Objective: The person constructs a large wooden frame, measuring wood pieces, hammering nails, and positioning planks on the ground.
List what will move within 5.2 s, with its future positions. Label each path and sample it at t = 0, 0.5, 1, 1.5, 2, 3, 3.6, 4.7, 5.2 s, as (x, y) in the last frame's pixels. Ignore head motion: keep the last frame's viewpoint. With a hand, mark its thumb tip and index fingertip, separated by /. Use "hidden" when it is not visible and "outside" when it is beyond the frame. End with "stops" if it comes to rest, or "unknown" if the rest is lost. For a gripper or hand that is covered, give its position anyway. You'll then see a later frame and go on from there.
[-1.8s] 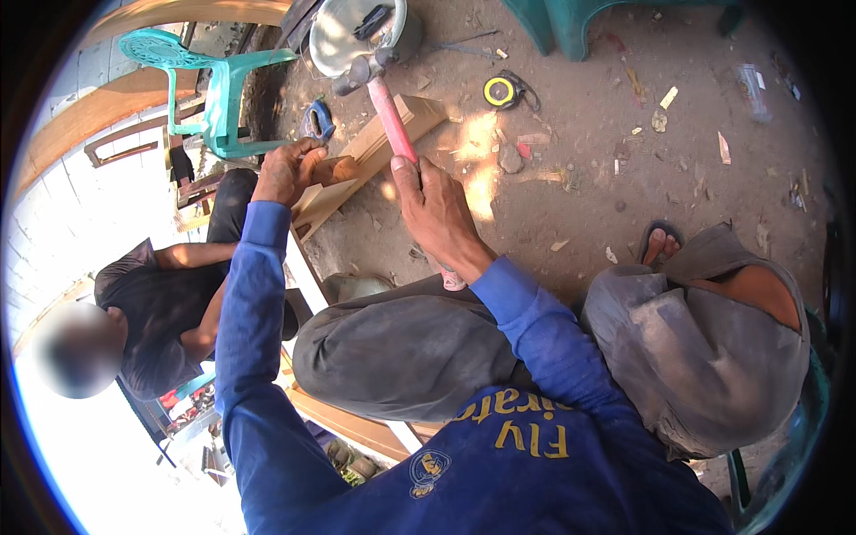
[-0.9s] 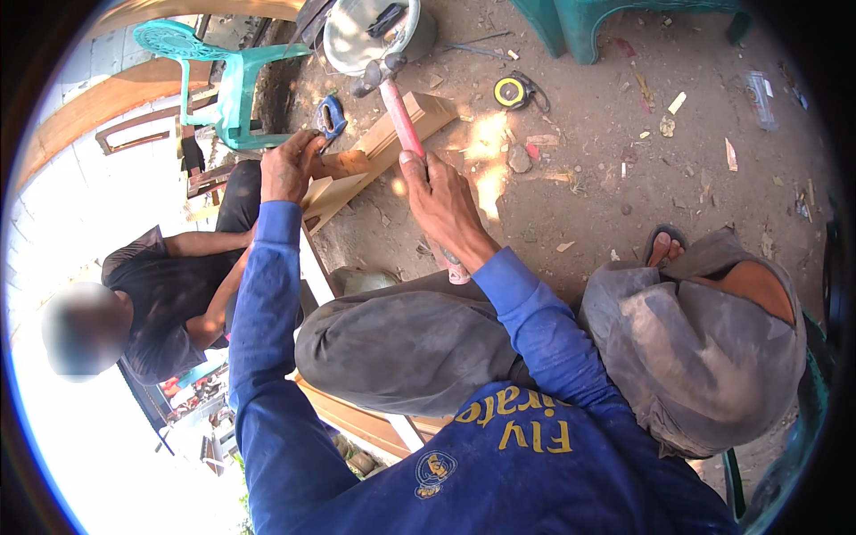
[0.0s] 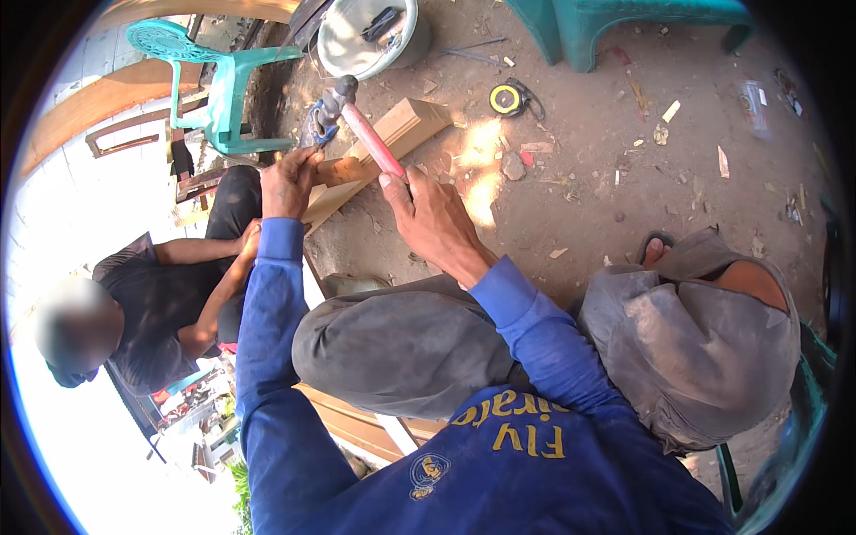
hammer with pink-red handle: (381, 154) (398, 130) (386, 151) (387, 138) (413, 104) (387, 137) (359, 118) (382, 143) (362, 159)
left hand: (322, 153)/(318, 146) (296, 148)/(299, 145) (320, 144)/(311, 139) (330, 144)/(321, 137) (327, 150)/(323, 144) (309, 147)/(305, 142) (313, 148)/(308, 140) (307, 154)/(304, 151) (311, 159)/(307, 149)
right hand: (384, 178)/(406, 189) (394, 153)/(411, 171) (388, 172)/(406, 185) (389, 151)/(406, 169) (406, 128)/(421, 151) (388, 153)/(405, 170) (359, 143)/(383, 161) (383, 161)/(404, 178) (365, 186)/(391, 194)

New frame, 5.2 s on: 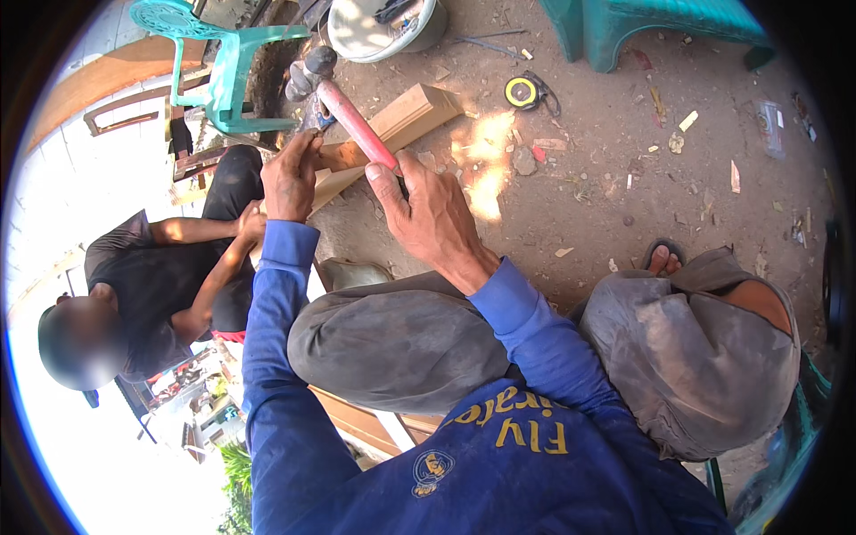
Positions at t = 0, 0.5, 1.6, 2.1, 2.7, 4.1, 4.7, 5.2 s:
hammer with pink-red handle: (370, 144) (382, 158) (398, 132) (385, 146) (395, 173) (380, 170) (401, 113) (396, 137)
left hand: (315, 141)/(311, 131) (322, 145)/(319, 135) (305, 138)/(304, 133) (318, 140)/(313, 134) (329, 153)/(325, 146) (320, 148)/(318, 139) (364, 141)/(360, 141) (306, 131)/(307, 127)
right hand: (373, 174)/(398, 183) (378, 180)/(395, 173) (396, 155)/(417, 167) (383, 172)/(406, 179) (396, 197)/(416, 200) (380, 196)/(402, 194) (394, 147)/(410, 156) (393, 162)/(412, 172)

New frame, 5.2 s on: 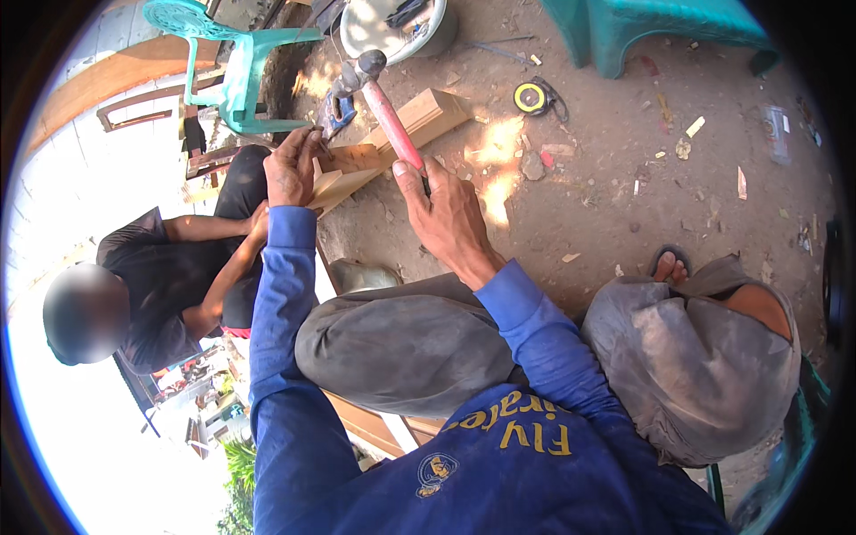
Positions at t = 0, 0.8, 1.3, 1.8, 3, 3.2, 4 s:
hammer with pink-red handle: (401, 142) (370, 155) (364, 130) (364, 163) (404, 132) (402, 123) (432, 115)
metal nail: (325, 138) (325, 140) hidden hidden (326, 112) hidden hidden
left hand: (315, 135)/(316, 131) (314, 145)/(312, 137) (321, 141)/(318, 134) (323, 140)/(322, 135) (325, 121)/(321, 116) (333, 124)/(328, 118) (345, 150)/(342, 142)
right hand: (398, 167)/(417, 177) (367, 185)/(392, 178) (363, 166)/(396, 174) (363, 174)/(396, 176) (404, 153)/(426, 168) (402, 145)/(422, 163) (428, 132)/(443, 151)

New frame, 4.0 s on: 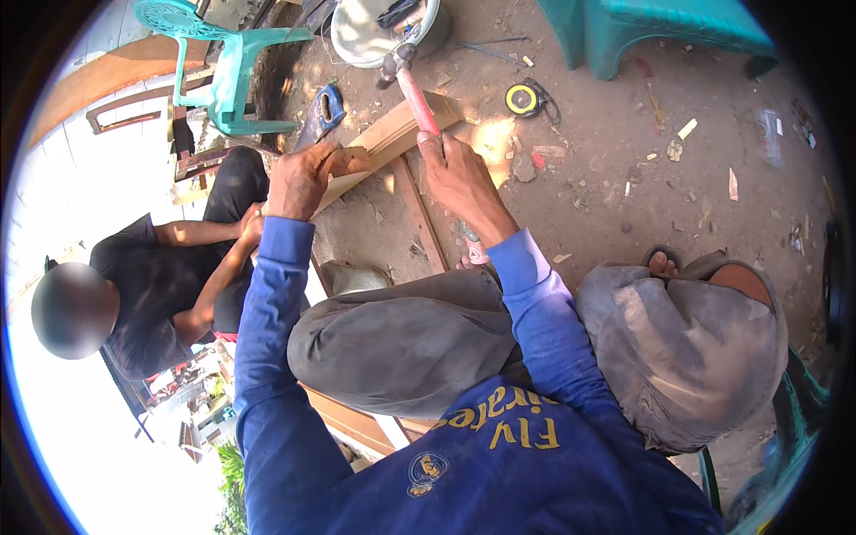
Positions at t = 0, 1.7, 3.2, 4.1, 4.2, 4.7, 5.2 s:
hammer with pink-red handle: (424, 118) (427, 129) (386, 140) (385, 162) (390, 151) (422, 138) (421, 125)
left hand: (336, 153)/(333, 145) (337, 134)/(333, 132) (309, 137)/(309, 130) (326, 148)/(325, 136) (324, 149)/(323, 138) (327, 148)/(325, 136) (330, 136)/(319, 142)
right hand: (421, 135)/(435, 154) (421, 148)/(429, 173) (385, 165)/(402, 176) (387, 191)/(403, 197) (386, 183)/(400, 189) (405, 171)/(410, 181) (413, 147)/(424, 175)

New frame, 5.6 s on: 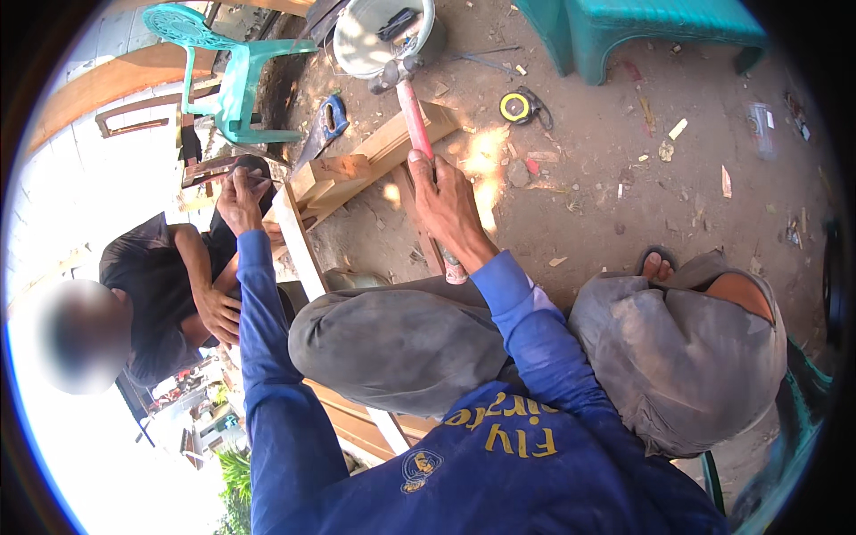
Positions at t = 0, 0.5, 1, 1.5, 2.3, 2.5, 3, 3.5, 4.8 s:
hammer with pink-red handle: (419, 136) (422, 140) (430, 139) (431, 137) (407, 146) (387, 145) (383, 176) (418, 140) (401, 162)
metal nail: (257, 178) (306, 139) (309, 150) (311, 138) (320, 140) hidden hidden hidden hidden
left hand: (239, 163)/(250, 164) (310, 143)/(306, 136) (313, 151)/(305, 157) (311, 142)/(309, 138) (321, 146)/(315, 145) (325, 150)/(321, 149) (333, 155)/(330, 152) (333, 159)/(333, 155) (328, 149)/(329, 143)
right hand: (416, 154)/(426, 180) (418, 158)/(428, 180) (426, 152)/(435, 177) (425, 153)/(433, 178) (404, 165)/(421, 180) (385, 174)/(400, 180) (389, 189)/(404, 192) (416, 161)/(426, 182) (396, 189)/(407, 193)

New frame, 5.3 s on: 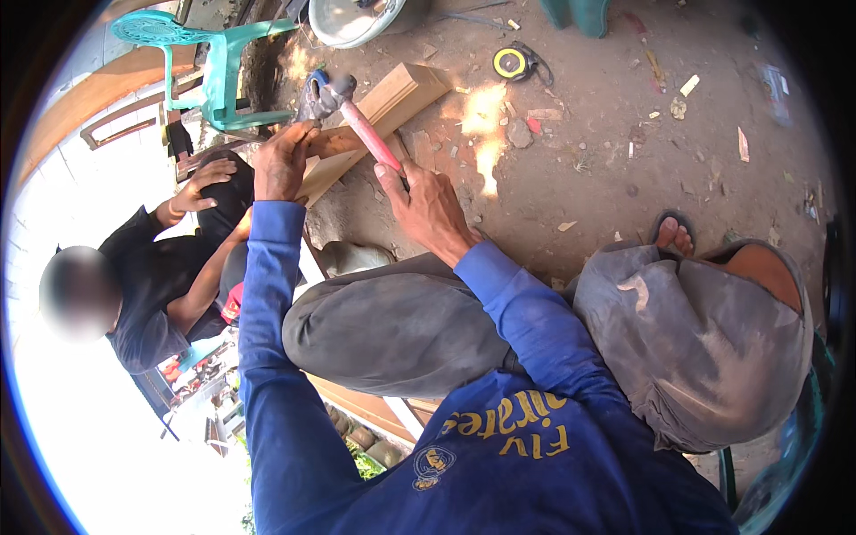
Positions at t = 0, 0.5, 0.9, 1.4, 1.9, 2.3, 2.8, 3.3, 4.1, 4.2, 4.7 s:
hammer with pink-red handle: (379, 148) (411, 97) (410, 116) (399, 115) (379, 115) (376, 132) (409, 96) (400, 104) (388, 127) (393, 110) (415, 112)
metal nail: hidden hidden (300, 130) (302, 131) (311, 127) (312, 124) (245, 133) (300, 119) (299, 105) (299, 104) (298, 93)
left hand: (308, 132)/(310, 122) (314, 119)/(309, 119) (273, 133)/(274, 125) (300, 114)/(299, 112) (313, 113)/(310, 108) (317, 120)/(312, 115) (245, 120)/(254, 116) (301, 122)/(299, 116) (317, 126)/(314, 124) (320, 114)/(316, 113) (292, 91)/(296, 86)
right hand: (379, 168)/(398, 174) (398, 122)/(413, 148) (406, 130)/(417, 157) (397, 131)/(410, 151) (376, 132)/(397, 157) (383, 135)/(400, 154) (411, 111)/(423, 142) (395, 121)/(414, 149) (381, 151)/(405, 164) (387, 131)/(406, 147) (404, 129)/(419, 151)

